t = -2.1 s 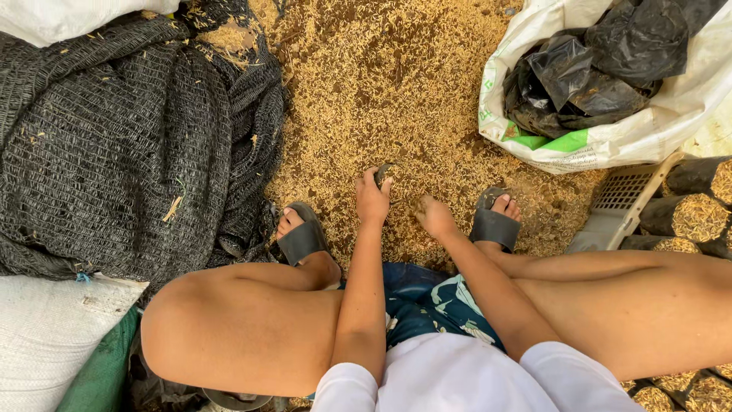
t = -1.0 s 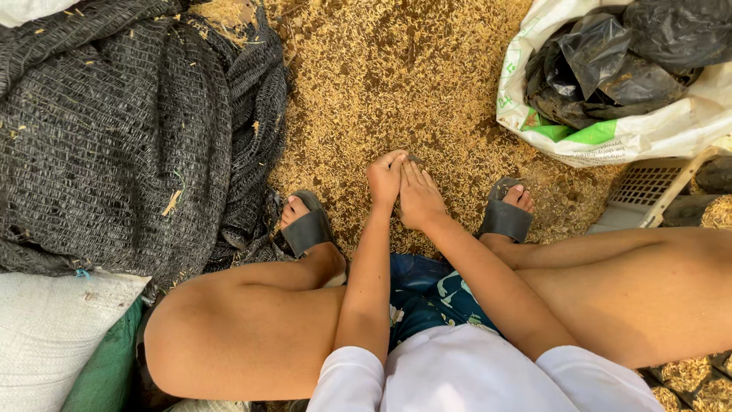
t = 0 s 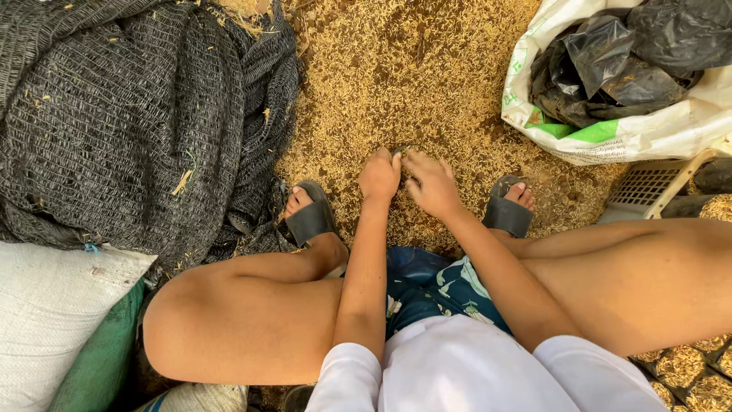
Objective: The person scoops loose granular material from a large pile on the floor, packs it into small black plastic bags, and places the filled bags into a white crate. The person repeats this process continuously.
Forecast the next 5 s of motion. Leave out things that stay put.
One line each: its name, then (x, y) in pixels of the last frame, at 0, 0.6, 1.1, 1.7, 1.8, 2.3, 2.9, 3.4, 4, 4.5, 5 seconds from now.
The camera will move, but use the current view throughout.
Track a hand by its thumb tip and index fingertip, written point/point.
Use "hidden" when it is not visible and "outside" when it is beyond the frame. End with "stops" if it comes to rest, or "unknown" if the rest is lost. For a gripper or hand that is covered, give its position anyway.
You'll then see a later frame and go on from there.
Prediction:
small black plastic bag: (403, 164) (413, 166) (414, 175) (419, 171) (419, 172) (419, 170) (412, 174) stops
left hand: (397, 153)/(387, 161) (409, 137)/(405, 136) (414, 147)/(419, 145) (414, 159)/(414, 151) (410, 156)/(415, 149) (412, 155)/(408, 143) (406, 171)/(397, 169) (412, 170)/(414, 192) (413, 164)/(381, 165) (390, 151)/(394, 159) (385, 156)/(397, 155)
right hand: (404, 184)/(399, 158) (405, 176)/(426, 143) (402, 201)/(416, 153) (429, 163)/(430, 147) (433, 166)/(432, 146) (429, 178)/(427, 169) (428, 168)/(423, 158) (419, 185)/(430, 176) (434, 157)/(438, 149) (427, 197)/(433, 186) (421, 179)/(422, 165)

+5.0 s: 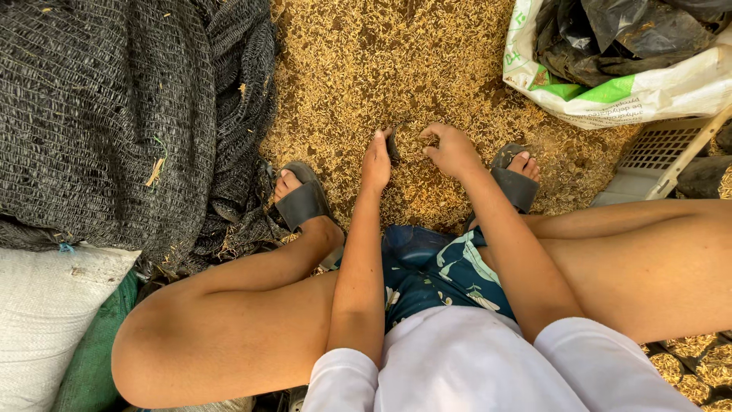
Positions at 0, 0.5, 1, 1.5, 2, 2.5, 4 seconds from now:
small black plastic bag: (406, 144) (406, 142) (400, 142) (410, 141) (409, 142) (403, 143) outside
left hand: (377, 129)/(390, 127) (376, 129)/(390, 129) (374, 125)/(390, 125) (408, 122)/(401, 116) (398, 117)/(395, 115) (401, 134)/(398, 118) (426, 62)/(440, 34)
right hand: (416, 152)/(417, 136) (418, 136)/(419, 128) (406, 122)/(408, 118) (414, 141)/(410, 135) (423, 133)/(432, 126) (413, 143)/(423, 112) outside

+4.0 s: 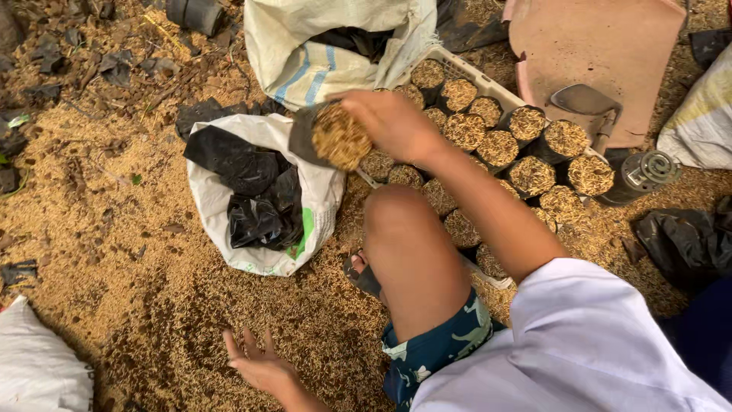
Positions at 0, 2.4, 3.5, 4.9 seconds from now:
small black plastic bag: hidden (258, 201) (278, 339) (301, 407)
left hand: (226, 366)/(227, 335) (391, 336)/(405, 287) (294, 355)/(275, 349) outside/(301, 406)
right hand: (351, 108)/(345, 108) (261, 181)/(256, 177) (289, 341)/(278, 335) (346, 335)/(337, 365)

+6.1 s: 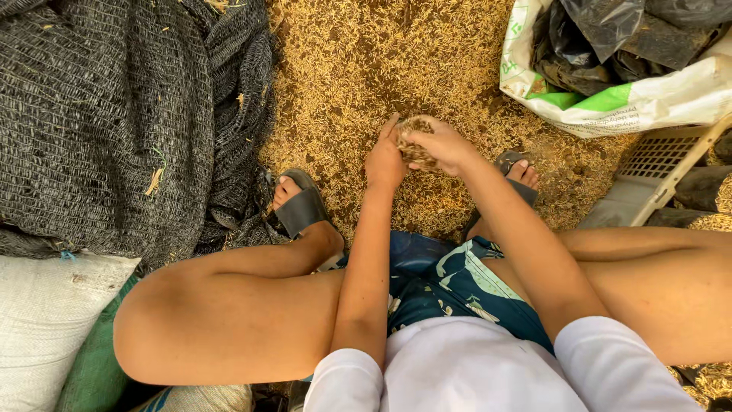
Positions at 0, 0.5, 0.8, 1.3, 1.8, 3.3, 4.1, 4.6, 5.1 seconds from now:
small black plastic bag: (409, 143) (374, 125) (334, 129) (332, 127) (311, 133) (411, 139) (401, 140) stops
left hand: (399, 159)/(401, 132) (363, 142)/(357, 104) (328, 143)/(312, 110) (326, 142)/(310, 110) (309, 147)/(279, 115) (400, 164)/(399, 129) (393, 165)/(387, 128) (393, 164)/(382, 131) (386, 164)/(386, 128)
right hand: (404, 130)/(404, 124) (444, 137)/(474, 132) (433, 63)/(436, 58) (409, 84)/(436, 69) (358, 176)/(361, 145) (411, 122)/(416, 111) (403, 153)/(401, 143) (431, 138)/(470, 114) (416, 147)/(420, 135)

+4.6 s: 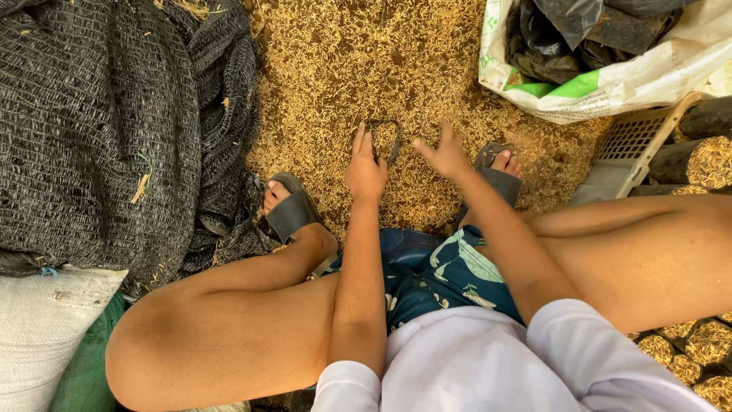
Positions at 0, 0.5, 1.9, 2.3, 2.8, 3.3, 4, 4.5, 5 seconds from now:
small black plastic bag: (382, 141) (383, 140) (392, 144) (397, 141) (399, 149) (395, 152) (383, 147) (394, 144) (376, 152)
left hand: (379, 162)/(366, 130) (372, 162)/(370, 127) (384, 152)/(382, 164) (384, 142)/(378, 157) (400, 128)/(402, 121) (387, 124)/(385, 124) (370, 124)/(367, 124) (388, 126)/(392, 123) (360, 147)/(358, 137)
right hand: (414, 133)/(450, 110) (400, 144)/(403, 133) (410, 180)/(387, 163) (402, 195)/(389, 161) (391, 185)/(393, 137) (391, 170)/(394, 148) (392, 169)/(389, 139) (382, 179)/(392, 138) (382, 189)/(374, 156)

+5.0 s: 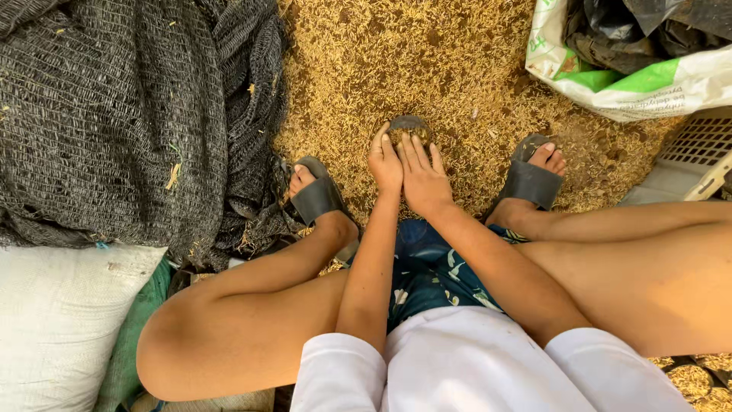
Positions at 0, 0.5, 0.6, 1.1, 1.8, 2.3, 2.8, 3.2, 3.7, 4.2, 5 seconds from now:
small black plastic bag: (406, 134) (413, 124) (419, 127) (413, 139) (414, 129) (403, 127) (409, 132) stops
left hand: (389, 131)/(388, 119) (418, 111)/(416, 102) (421, 110)/(422, 105) (410, 119)/(415, 112) (394, 150)/(402, 118) (385, 128)/(386, 122) (489, 198)/(496, 183) (492, 212)/(501, 199) (478, 212)/(501, 198) (489, 204)/(495, 191) (534, 221)/(513, 212)
right hand: (408, 175)/(402, 141) (393, 165)/(414, 120) (395, 168)/(416, 118) (409, 144)/(410, 129) (444, 167)/(430, 144) (420, 109)/(420, 107) (455, 98)/(455, 76) (477, 111)/(481, 85) (480, 110)/(484, 88) (484, 116)/(485, 96) (477, 141)/(497, 133)

